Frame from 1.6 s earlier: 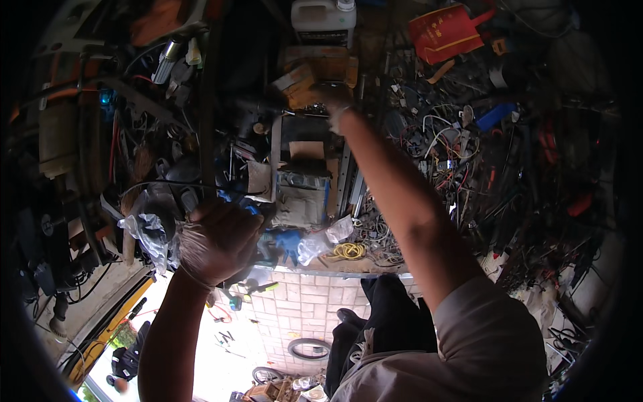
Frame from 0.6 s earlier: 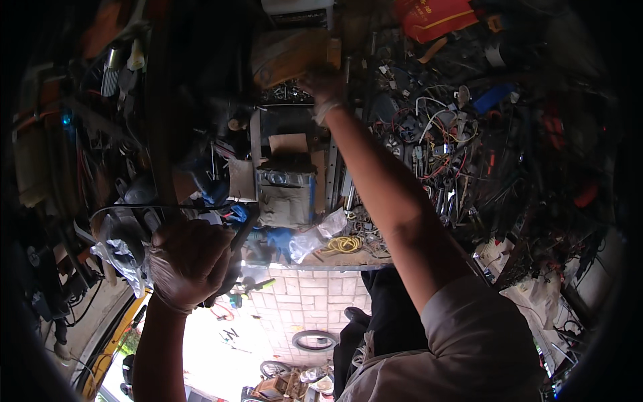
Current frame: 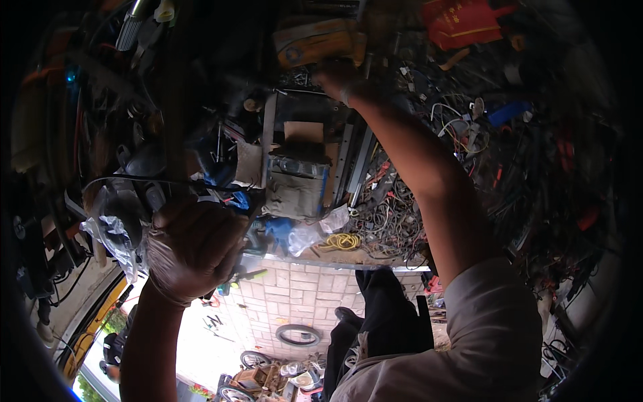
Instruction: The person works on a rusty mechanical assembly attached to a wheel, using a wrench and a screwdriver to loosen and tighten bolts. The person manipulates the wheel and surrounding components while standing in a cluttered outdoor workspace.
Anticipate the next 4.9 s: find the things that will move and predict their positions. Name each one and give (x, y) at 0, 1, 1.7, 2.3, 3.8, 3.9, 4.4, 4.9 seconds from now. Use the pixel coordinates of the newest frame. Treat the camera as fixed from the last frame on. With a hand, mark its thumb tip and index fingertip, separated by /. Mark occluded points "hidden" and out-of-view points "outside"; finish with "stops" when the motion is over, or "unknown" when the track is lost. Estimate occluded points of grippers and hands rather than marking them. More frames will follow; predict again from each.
orange cardboard box: (313, 43) (313, 43) (313, 43) (313, 43) (308, 71) (309, 70) (312, 72) (316, 73)
right hand: (323, 80)/(317, 81) (329, 87)/(311, 83) (302, 78)/(296, 76) (271, 222)/(268, 217) (321, 93)/(312, 62) (324, 90)/(315, 63) (328, 63)/(339, 47) (345, 65)/(351, 73)

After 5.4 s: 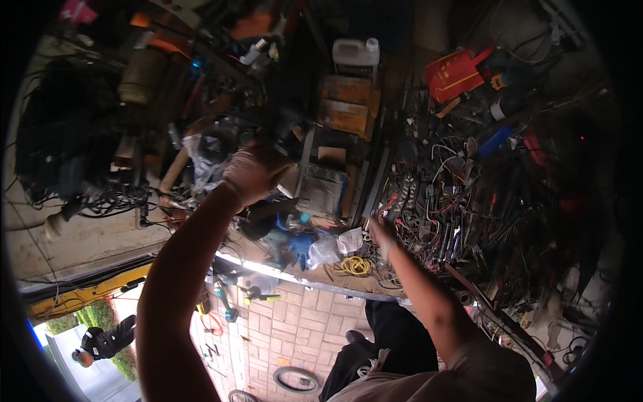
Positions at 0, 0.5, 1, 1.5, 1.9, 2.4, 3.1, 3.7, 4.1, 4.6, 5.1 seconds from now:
left hand: (284, 170)/(288, 163) (257, 379)/(264, 370) outside outside outside outside outside outside outside stops
right hand: (368, 215)/(371, 225) (307, 380)/(311, 377) outside outside outside outside outside outside outside stops

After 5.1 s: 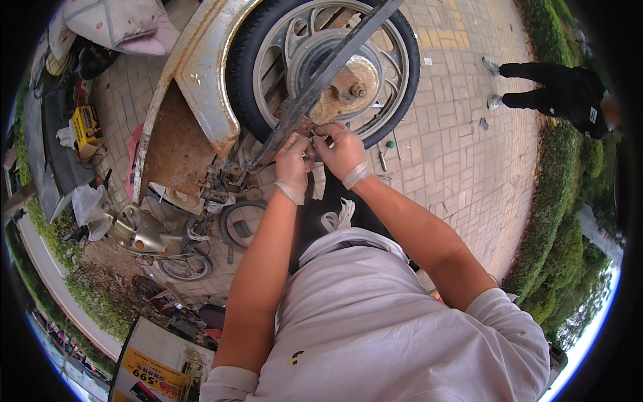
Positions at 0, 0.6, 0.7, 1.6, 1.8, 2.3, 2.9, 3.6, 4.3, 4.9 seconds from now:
left hand: (306, 138)/(304, 143) (299, 131)/(311, 135) (298, 131)/(313, 135) (299, 123)/(313, 133) (298, 126)/(315, 132) (296, 130)/(311, 126) (293, 131)/(310, 132) (314, 135)/(311, 139) (309, 134)/(307, 137) (295, 150)/(301, 142)

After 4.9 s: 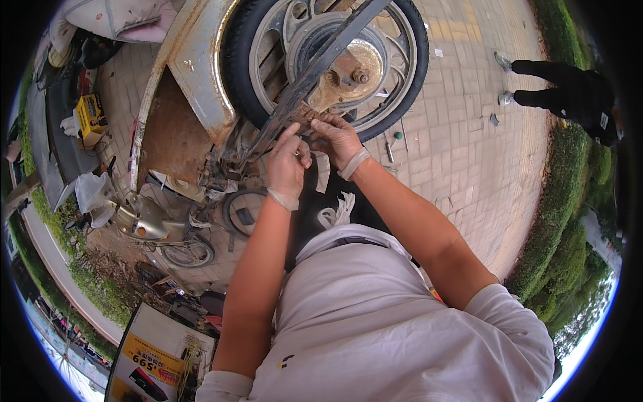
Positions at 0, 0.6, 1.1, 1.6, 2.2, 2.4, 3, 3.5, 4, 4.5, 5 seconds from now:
small metal nut: (298, 153) (281, 168) hidden hidden hidden hidden hidden hidden hidden hidden hidden
left hand: (295, 139)/(301, 130) (279, 170)/(287, 154) (258, 160)/(270, 152) (293, 146)/(297, 141) (317, 127)/(321, 123) (306, 147)/(313, 145) (284, 96)/(290, 104) (277, 113)/(280, 118) (288, 123)/(288, 128) (302, 111)/(305, 121) (307, 108)/(312, 116)
right hand: (315, 122)/(317, 119) (322, 120)/(318, 112) (317, 122)/(313, 115) (317, 121)/(318, 119) (327, 116)/(320, 112) (329, 116)/(323, 112) (306, 125)/(307, 120) (290, 133)/(292, 125) (296, 135)/(299, 131) (309, 123)/(314, 123) (310, 125)/(320, 126)

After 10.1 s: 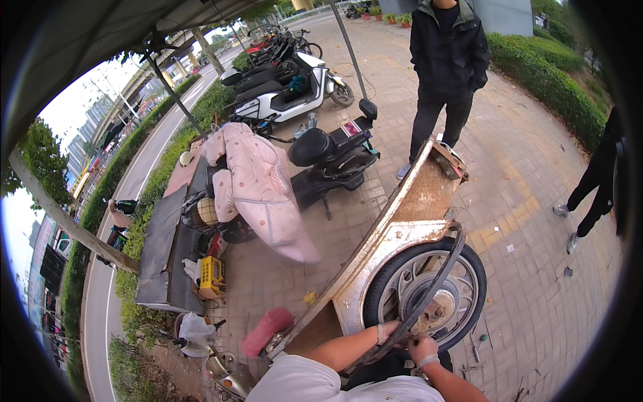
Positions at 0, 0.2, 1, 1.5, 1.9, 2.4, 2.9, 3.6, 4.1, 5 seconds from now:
left hand: (409, 328)/(413, 334) (411, 329)/(413, 336) (410, 334)/(410, 339) (407, 334)/(408, 339) (409, 333)/(407, 338) (406, 327)/(408, 334) (397, 326)/(403, 333) (398, 314)/(402, 323) (395, 314)/(396, 308) (397, 363)/(391, 361)
right hand: (411, 341)/(414, 341) (411, 342)/(414, 342) (409, 344)/(415, 343) (411, 340)/(414, 344) (410, 341)/(413, 343) (409, 341)/(413, 344) (406, 341)/(409, 345) (435, 323)/(445, 316) (438, 321)/(443, 313) (493, 189)/(488, 201)

